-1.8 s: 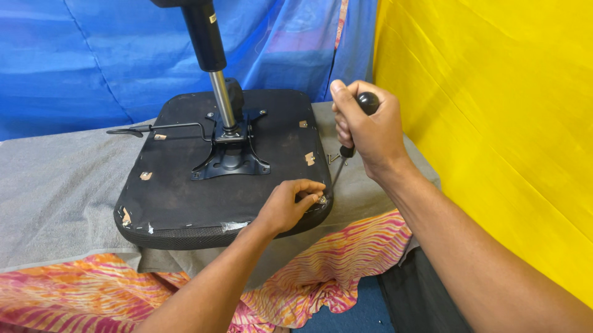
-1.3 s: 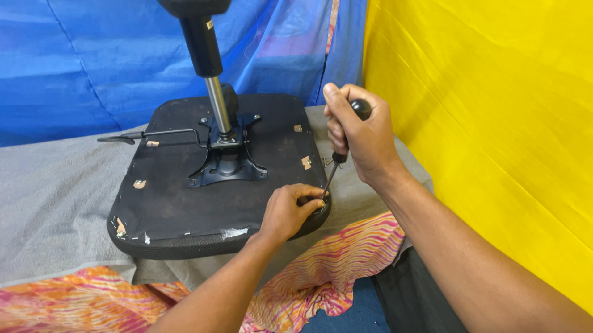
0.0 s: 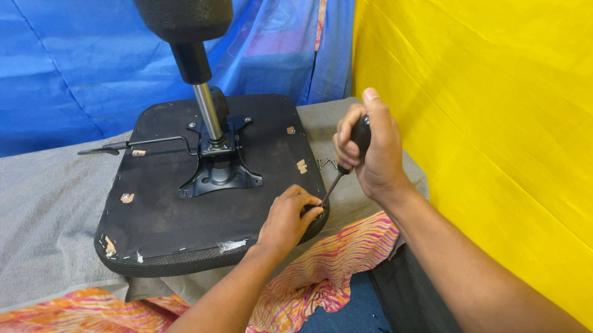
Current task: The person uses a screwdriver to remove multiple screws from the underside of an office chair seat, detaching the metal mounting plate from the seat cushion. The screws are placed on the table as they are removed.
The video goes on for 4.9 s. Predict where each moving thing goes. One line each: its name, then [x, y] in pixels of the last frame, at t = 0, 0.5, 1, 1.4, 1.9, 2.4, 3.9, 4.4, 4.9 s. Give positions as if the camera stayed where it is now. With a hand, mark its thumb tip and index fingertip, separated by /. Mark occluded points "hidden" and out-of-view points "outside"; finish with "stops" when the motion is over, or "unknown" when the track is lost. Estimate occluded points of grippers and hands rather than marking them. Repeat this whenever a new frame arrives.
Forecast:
black-handled screwdriver: [347, 164] [347, 166] [340, 162] [342, 169] [343, 168] [336, 161] [324, 153] [329, 161] [332, 153]
left hand: [320, 210]/[319, 201] [321, 209]/[317, 204] [318, 210]/[316, 203] [306, 210]/[315, 203] [307, 209]/[317, 204] [316, 210]/[315, 203] stops
right hand: [372, 88]/[352, 137] [366, 96]/[353, 146] [355, 92]/[345, 139] [374, 94]/[352, 142] [385, 96]/[354, 133] [361, 85]/[346, 130] [343, 83]/[334, 106] [357, 96]/[329, 122] [371, 93]/[325, 113]

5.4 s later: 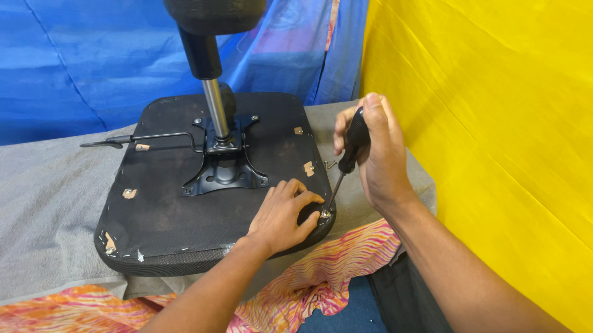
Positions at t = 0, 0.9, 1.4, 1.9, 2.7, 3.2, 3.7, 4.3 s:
right hand: [376, 99]/[357, 117] [388, 102]/[368, 114] [411, 98]/[369, 118] [386, 99]/[348, 116] [400, 96]/[355, 122] [386, 98]/[347, 123] [381, 103]/[363, 122] [402, 95]/[358, 134]

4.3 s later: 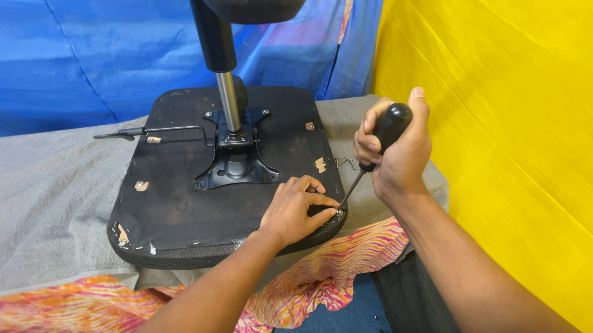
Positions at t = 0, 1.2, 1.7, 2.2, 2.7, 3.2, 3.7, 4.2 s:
black-handled screwdriver: [370, 160] [380, 153] [370, 146] [370, 157] [370, 157] [377, 162] [372, 162] [366, 160]
right hand: [423, 89]/[375, 130] [407, 88]/[394, 107] [399, 83]/[393, 90] [408, 80]/[375, 114] [395, 87]/[380, 106] [414, 91]/[394, 106] [417, 87]/[379, 115] [405, 86]/[365, 109]

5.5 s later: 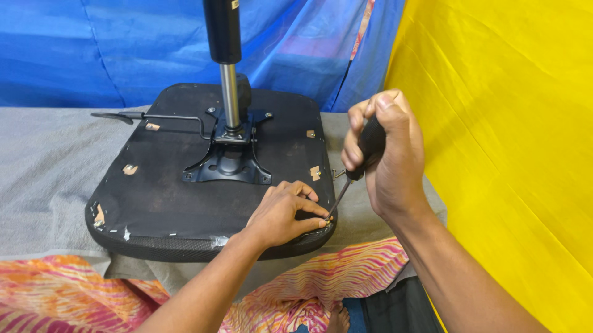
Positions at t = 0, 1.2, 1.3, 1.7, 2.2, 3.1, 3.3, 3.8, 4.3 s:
black-handled screwdriver: [358, 168] [372, 168] [375, 167] [365, 169] [368, 166] [368, 166] [369, 166] [376, 174] [365, 170]
right hand: [388, 104]/[376, 119] [418, 94]/[390, 121] [423, 86]/[393, 114] [399, 109]/[398, 114] [425, 86]/[377, 116] [427, 85]/[377, 119] [416, 92]/[386, 112] [439, 101]/[385, 134] [404, 107]/[374, 129]

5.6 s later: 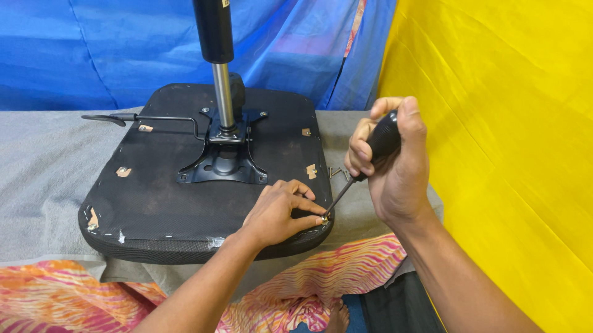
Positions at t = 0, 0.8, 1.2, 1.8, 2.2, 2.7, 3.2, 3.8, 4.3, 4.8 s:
black-handled screwdriver: [364, 167] [368, 164] [369, 164] [356, 166] [359, 169] [363, 165] [361, 163] [352, 166] [360, 168] [364, 164]
right hand: [418, 100]/[377, 115] [428, 100]/[398, 116] [438, 95]/[377, 119] [419, 92]/[361, 127] [410, 101]/[378, 121] [429, 89]/[370, 115] [430, 89]/[366, 122] [400, 98]/[362, 123] [408, 99]/[365, 117] [435, 91]/[369, 122]

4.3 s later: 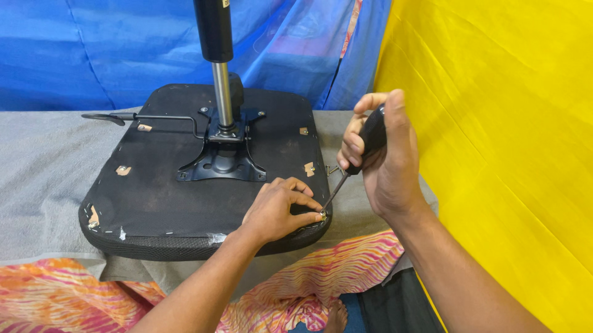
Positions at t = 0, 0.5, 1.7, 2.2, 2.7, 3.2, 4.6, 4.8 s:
black-handled screwdriver: [358, 162] [361, 159] [357, 160] [367, 156] [368, 149] [366, 151] [354, 151] [356, 155]
right hand: [403, 94]/[362, 113] [430, 87]/[365, 117] [409, 85]/[354, 132] [436, 85]/[370, 122] [414, 70]/[367, 121] [419, 68]/[365, 117] [402, 73]/[362, 96] [407, 77]/[360, 104]

